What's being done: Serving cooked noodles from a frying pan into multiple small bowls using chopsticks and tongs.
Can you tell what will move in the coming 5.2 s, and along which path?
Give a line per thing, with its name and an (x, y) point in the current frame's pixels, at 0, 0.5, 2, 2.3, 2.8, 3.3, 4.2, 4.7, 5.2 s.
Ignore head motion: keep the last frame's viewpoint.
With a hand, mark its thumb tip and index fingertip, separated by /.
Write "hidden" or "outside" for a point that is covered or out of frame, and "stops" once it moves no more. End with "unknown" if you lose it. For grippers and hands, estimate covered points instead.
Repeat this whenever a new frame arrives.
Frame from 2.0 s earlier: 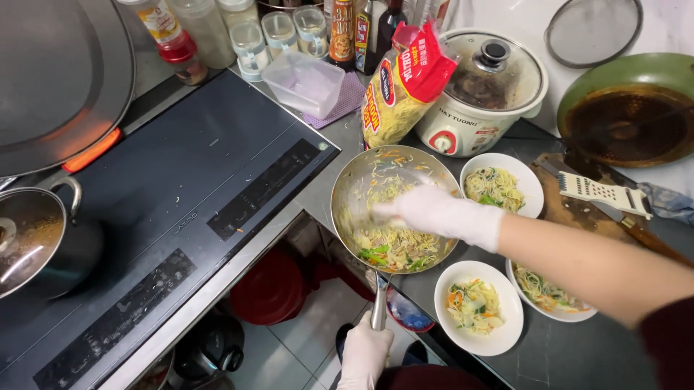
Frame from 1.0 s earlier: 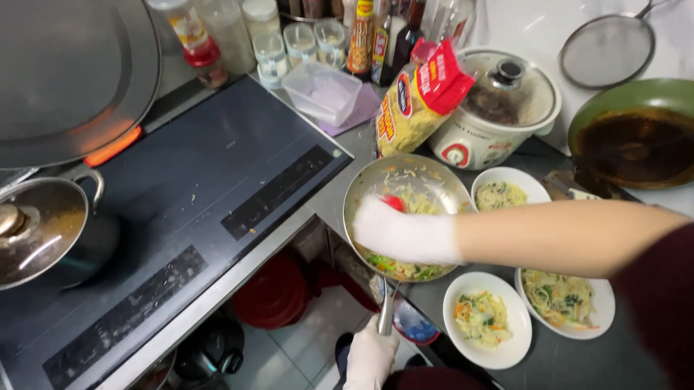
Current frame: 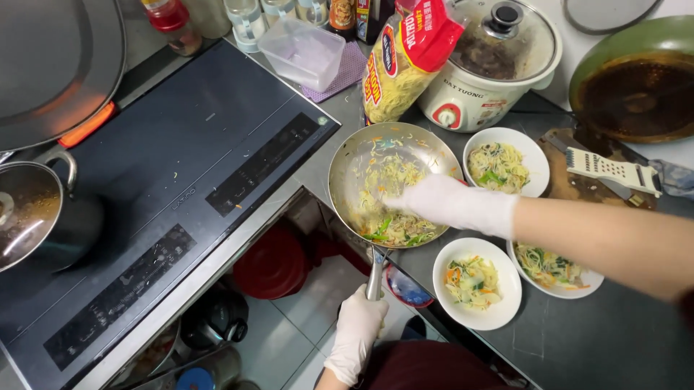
stainless steel frying pan: (396, 185) (397, 184) (397, 162) (435, 158) (483, 178) (486, 179) (498, 189) (484, 183) (462, 156)
metal tongs with red handles: (390, 208) (416, 208) (448, 245) (519, 201) (576, 237) (569, 262) (542, 298) (534, 270) (500, 260)
stir-fried noodles with vegetables: (397, 217) (396, 211) (423, 184) (488, 180) (540, 200) (602, 195) (536, 233) (564, 197) (537, 173)
left hand: (376, 307)/(383, 297) (381, 303)/(384, 298) (381, 302)/(368, 318) (392, 303)/(385, 316) (405, 304)/(386, 314) (410, 301)/(392, 313) (401, 297)/(390, 300) (412, 296)/(397, 307) (421, 292)/(406, 306)
right hand: (430, 191)/(385, 198) (426, 206)/(404, 200) (455, 256)/(438, 226) (511, 214)/(503, 176) (572, 246)/(558, 208) (553, 267)/(537, 260) (541, 310)/(542, 285) (532, 272)/(525, 244) (509, 267)/(505, 235)

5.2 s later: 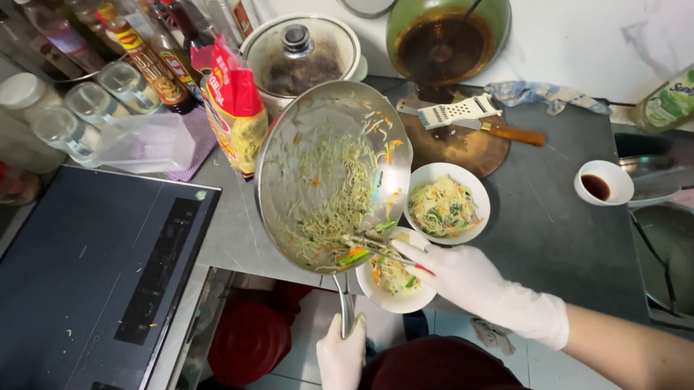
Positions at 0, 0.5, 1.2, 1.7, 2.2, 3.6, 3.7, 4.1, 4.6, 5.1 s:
stainless steel frying pan: (334, 178) (332, 188) (344, 187) (354, 190) (355, 188) (355, 177) (354, 179) (364, 180) (357, 177) (355, 186)
metal tongs with red handles: (403, 258) (423, 214) (383, 248) (393, 200) (391, 188) (392, 269) (406, 262) (399, 265) (421, 266) (414, 272)
stir-fried noodles with vegetables: (340, 208) (343, 212) (354, 209) (359, 221) (361, 216) (358, 215) (358, 216) (368, 210) (356, 209) (349, 220)
left hand: (363, 319)/(355, 342) (364, 325)/(358, 348) (371, 326)/(361, 345) (376, 330)/(364, 350) (375, 328)/(365, 349) (367, 324)/(360, 345) (368, 325)/(361, 346) (375, 328)/(370, 346) (369, 327)/(361, 345) (363, 330)/(356, 349)
right hand: (413, 261)/(397, 234) (421, 230)/(409, 201) (390, 234)/(370, 223) (424, 209)/(387, 191) (418, 197)/(390, 179) (406, 279)/(382, 253) (421, 269)/(398, 249) (402, 275)/(387, 253) (419, 279)/(400, 256) (411, 281)/(396, 260)

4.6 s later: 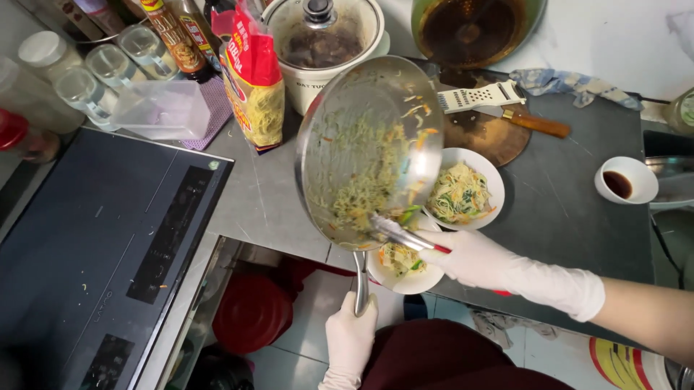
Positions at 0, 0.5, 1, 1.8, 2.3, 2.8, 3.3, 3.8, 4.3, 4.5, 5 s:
stainless steel frying pan: (370, 154) (367, 162) (369, 163) (368, 163) (391, 158) (375, 149) (374, 144) (382, 149) (390, 149) (386, 148) (402, 153)
metal tongs with red handles: (427, 243) (420, 249) (420, 253) (459, 182) (470, 187) (469, 187) (449, 217) (454, 230) (454, 226) (448, 229) (454, 219)
stir-fried noodles with vegetables: (367, 182) (359, 194) (362, 195) (363, 192) (379, 186) (382, 180) (377, 176) (373, 177) (380, 174) (377, 174) (394, 175)
left hand: (371, 301)/(362, 318) (364, 304)/(357, 321) (363, 306)/(356, 322) (357, 309)/(347, 325) (364, 304)/(354, 316) (375, 300)/(364, 320) (369, 295)/(358, 314) (362, 294)/(348, 310) (361, 297)/(353, 300) (364, 296)/(354, 307) (359, 298)/(351, 299)
right hand: (425, 255)/(407, 232) (416, 257)/(402, 237) (415, 261)/(401, 243) (461, 197)/(446, 173) (465, 205)/(450, 176) (472, 198)/(457, 168) (460, 222)/(440, 196) (442, 233)/(429, 216) (439, 237)/(417, 218) (441, 239)/(424, 222) (450, 228)/(435, 212)

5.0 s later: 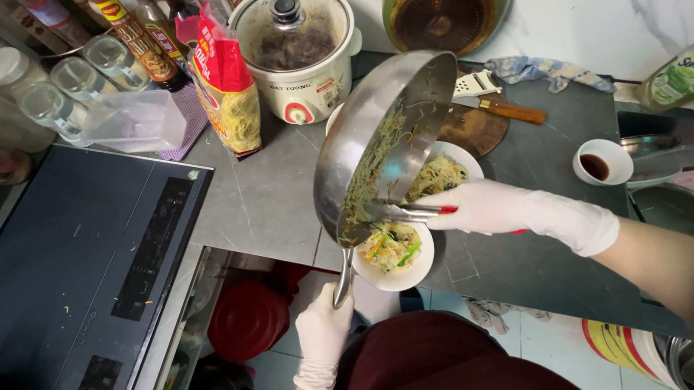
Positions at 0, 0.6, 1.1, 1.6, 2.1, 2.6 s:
stainless steel frying pan: (381, 147) (382, 153) (376, 154) (278, 176) (262, 235) (283, 213)
metal tongs with red handles: (432, 211) (431, 219) (436, 223) (456, 259) (451, 267) (459, 275)
stir-fried noodles with vegetables: (370, 171) (371, 175) (365, 179) (299, 199) (292, 248) (302, 227)
left hand: (348, 296)/(340, 298) (346, 299)/(339, 300) (344, 302)/(337, 303) (319, 321)/(316, 341) (317, 351)/(318, 367) (321, 319)/(317, 339)
right hand: (427, 220)/(413, 205) (423, 230)/(404, 213) (432, 229)/(421, 214) (454, 270)/(439, 249) (449, 279)/(432, 254) (450, 275)/(431, 265)

